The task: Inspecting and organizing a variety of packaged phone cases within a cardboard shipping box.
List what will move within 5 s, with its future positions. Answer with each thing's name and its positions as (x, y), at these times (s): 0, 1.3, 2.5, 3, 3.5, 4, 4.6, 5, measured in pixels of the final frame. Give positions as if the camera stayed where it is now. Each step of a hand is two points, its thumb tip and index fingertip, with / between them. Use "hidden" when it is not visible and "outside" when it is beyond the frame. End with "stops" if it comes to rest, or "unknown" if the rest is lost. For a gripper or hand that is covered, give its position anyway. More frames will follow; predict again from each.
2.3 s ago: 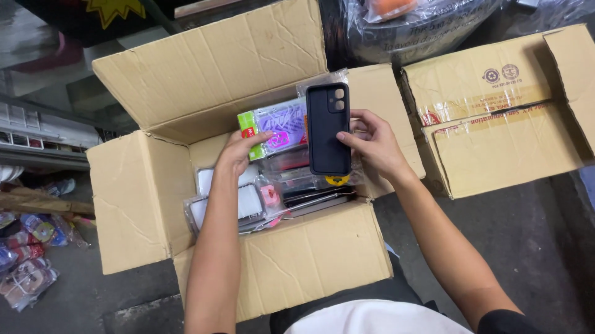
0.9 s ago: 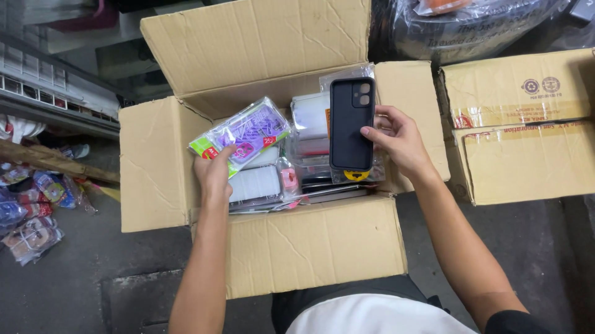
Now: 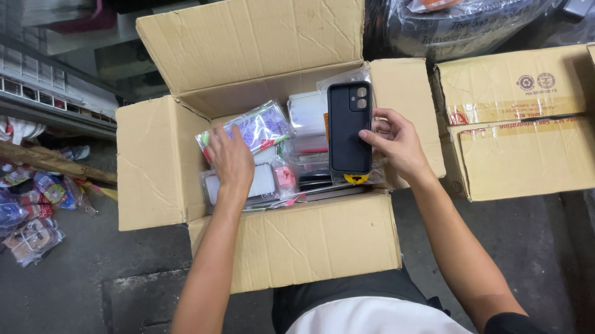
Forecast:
black phone case: (350, 127) (386, 121) (360, 130) (357, 131) (371, 129) (386, 131) (403, 133) (408, 132)
clear plastic sleeve with yellow label: (349, 127) (382, 122) (357, 130) (355, 131) (369, 129) (384, 131) (401, 133) (406, 132)
transparent phone case: hidden hidden (218, 113) (197, 130) (224, 131) stops
left hand: (238, 145)/(231, 125) (299, 119)/(284, 102) (203, 115)/(208, 96) (217, 125)/(224, 105) (279, 123)/(287, 113) (290, 123)/(292, 121) (303, 116)/(300, 110) (310, 117)/(314, 108)
right hand: (363, 133)/(366, 114) (400, 126)/(400, 110) (374, 136)/(374, 116) (371, 137)/(372, 116) (385, 136)/(388, 116) (402, 139)/(403, 119) (419, 140)/(419, 121) (423, 139)/(423, 120)

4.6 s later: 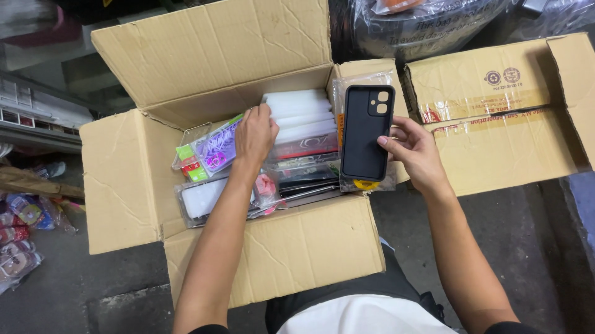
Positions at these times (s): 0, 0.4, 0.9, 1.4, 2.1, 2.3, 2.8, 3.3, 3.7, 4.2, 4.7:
black phone case: (367, 133) (372, 131) (372, 130) (370, 131) (353, 133) (343, 133) (319, 160) (296, 159) (289, 157) (293, 158) (293, 153)
clear plastic sleeve with yellow label: (365, 133) (370, 132) (370, 130) (368, 131) (351, 134) (339, 135) (315, 157) (296, 157) (294, 156) (298, 155) (300, 149)
white foam insert: hidden (297, 98) (300, 97) (303, 97) (296, 100) (274, 103) (264, 134) (278, 147) (289, 157) (293, 159) (293, 154)
left hand: (271, 121)/(267, 115) (278, 121)/(280, 112) (271, 122)/(273, 115) (289, 117)/(294, 108) (277, 100)/(276, 82) (235, 106)/(207, 82) (241, 131)/(223, 99) (258, 131)/(252, 110) (267, 142)/(259, 121) (268, 140)/(251, 122) (280, 144)/(257, 129)
right hand: (382, 140)/(382, 120) (387, 138)/(386, 118) (388, 135)/(385, 115) (386, 135)/(383, 115) (370, 133)/(365, 118) (359, 131)/(354, 117) (325, 137)/(318, 129) (313, 144)/(304, 139) (311, 148)/(303, 141) (313, 153)/(309, 143) (314, 152)/(314, 137)

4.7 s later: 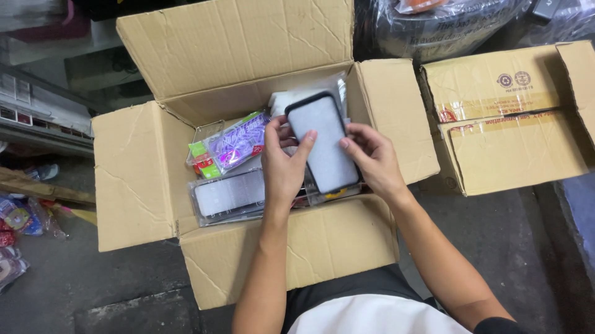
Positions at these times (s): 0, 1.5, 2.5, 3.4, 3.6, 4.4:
black phone case: (324, 143) (315, 164) stops
clear plastic sleeve with yellow label: (328, 140) (356, 139) (339, 151) (337, 153) (340, 153) (345, 172)
white foam insert: (324, 144) (315, 164) (315, 159) stops
left hand: (314, 133)/(289, 118) (305, 182)/(295, 162) (332, 179)/(289, 138) (313, 171)/(300, 141) (321, 173)/(295, 145) (292, 172)/(296, 170)
right hand: (343, 143)/(342, 129) (377, 151)/(375, 132) (368, 168)/(356, 154) (333, 186)/(340, 117) (346, 177)/(344, 114) (359, 195)/(357, 141)

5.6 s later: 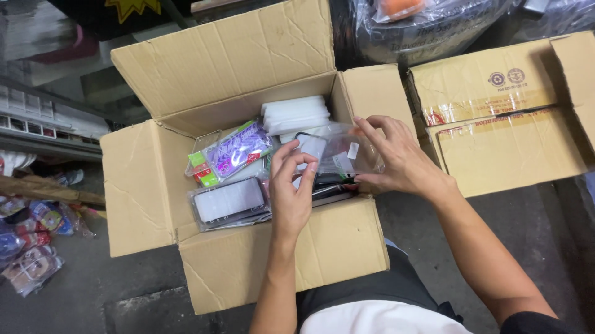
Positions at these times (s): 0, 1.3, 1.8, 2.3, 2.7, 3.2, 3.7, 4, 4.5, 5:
black phone case: (308, 160) (308, 160) (308, 160) (308, 160) (308, 160) (304, 158) (296, 152) (288, 153) (300, 173) (312, 175)
clear plastic sleeve with yellow label: (345, 153) (358, 152) (351, 152) (348, 156) (359, 135) (373, 134) (378, 135) (376, 142) (381, 139) (379, 146)
white foam insert: (309, 158) (309, 158) (309, 158) (309, 158) (309, 158) (305, 158) (296, 152) (289, 152) (301, 172) (313, 175)
left hand: (314, 163)/(314, 160) (339, 182)/(338, 175) (315, 163)/(307, 154) (303, 153)/(296, 142) (289, 163)/(278, 155) (314, 188)/(290, 170) (300, 185)/(273, 159) (295, 192)/(269, 166) (296, 205)/(292, 183) (306, 208)/(302, 181)
right hand: (361, 179)/(358, 116) (371, 172)/(356, 125) (359, 174)/(336, 132) (350, 180)/(331, 127) (371, 160)/(363, 109) (377, 162)/(371, 111) (385, 165)/(375, 114) (391, 173)/(370, 122) (391, 165)/(375, 113) (391, 171)/(366, 117)

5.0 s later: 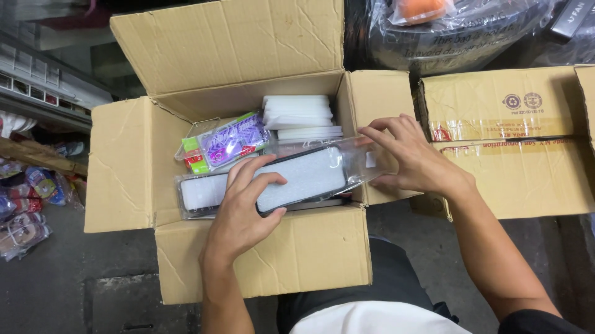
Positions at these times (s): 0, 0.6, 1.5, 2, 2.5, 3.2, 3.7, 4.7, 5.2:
black phone case: (297, 179) (314, 173) (328, 148) (339, 143) (341, 146) (353, 150) (347, 169) (314, 187) (318, 191)
clear plastic sleeve with yellow label: (368, 159) (360, 160) (349, 151) (343, 147) (340, 148) (347, 150) (349, 168) (317, 194) (321, 198)
white foam insert: (297, 179) (315, 173) (328, 148) (337, 144) (338, 146) (350, 151) (347, 171) (313, 188) (317, 191)
left hand: (282, 212)/(280, 184) (301, 203)/(300, 165) (312, 159)/(283, 124) (323, 159)/(296, 122) (326, 160)/(302, 128) (323, 162)/(317, 145) (307, 157)/(292, 130) (291, 151)/(295, 144) (288, 165)/(294, 156)
right hand: (378, 186)/(358, 127) (351, 194)/(336, 137) (341, 177)/(350, 120) (334, 171)/(343, 114) (325, 172)/(342, 113) (326, 173)/(343, 115) (349, 153)/(351, 127) (334, 147)/(325, 141) (334, 167)/(325, 150)

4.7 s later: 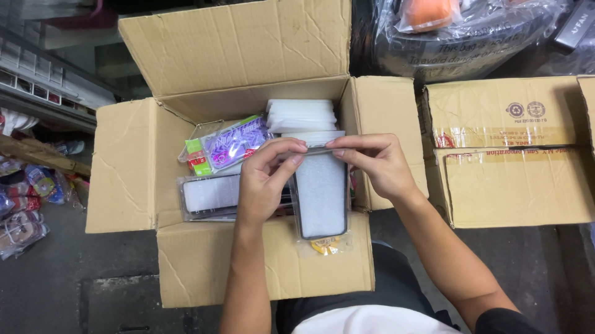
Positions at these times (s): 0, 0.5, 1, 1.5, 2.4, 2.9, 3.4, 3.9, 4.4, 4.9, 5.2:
black phone case: (322, 193) (324, 196) (325, 196) (325, 194) (318, 177) (309, 168) (261, 174) (213, 186) (212, 189) (211, 189) (215, 186)
clear plastic sleeve with yellow label: (323, 199) (326, 203) (327, 202) (327, 201) (321, 180) (315, 169) (270, 173) (220, 186) (220, 190) (218, 190) (222, 186)
white foam insert: (322, 194) (324, 197) (325, 197) (325, 195) (318, 178) (309, 169) (261, 174) (213, 187) stops
left hand: (298, 156)/(302, 150) (294, 170)/(301, 161) (297, 182)/(296, 159) (302, 161)/(305, 146) (297, 151)/(277, 129) (280, 163)/(278, 147) (229, 187)/(229, 156) (184, 190)/(176, 183) (212, 190)/(211, 174) (209, 178)/(213, 177) (203, 148)/(208, 139)
right hand: (340, 153)/(332, 147) (340, 173)/(331, 156) (341, 163)/(335, 151) (343, 163)/(337, 145) (328, 167)/(323, 152) (322, 166)/(316, 141) (304, 157)/(303, 143) (244, 175)/(243, 161) (238, 179)/(240, 168) (245, 181)/(244, 163) (259, 161)/(261, 153)

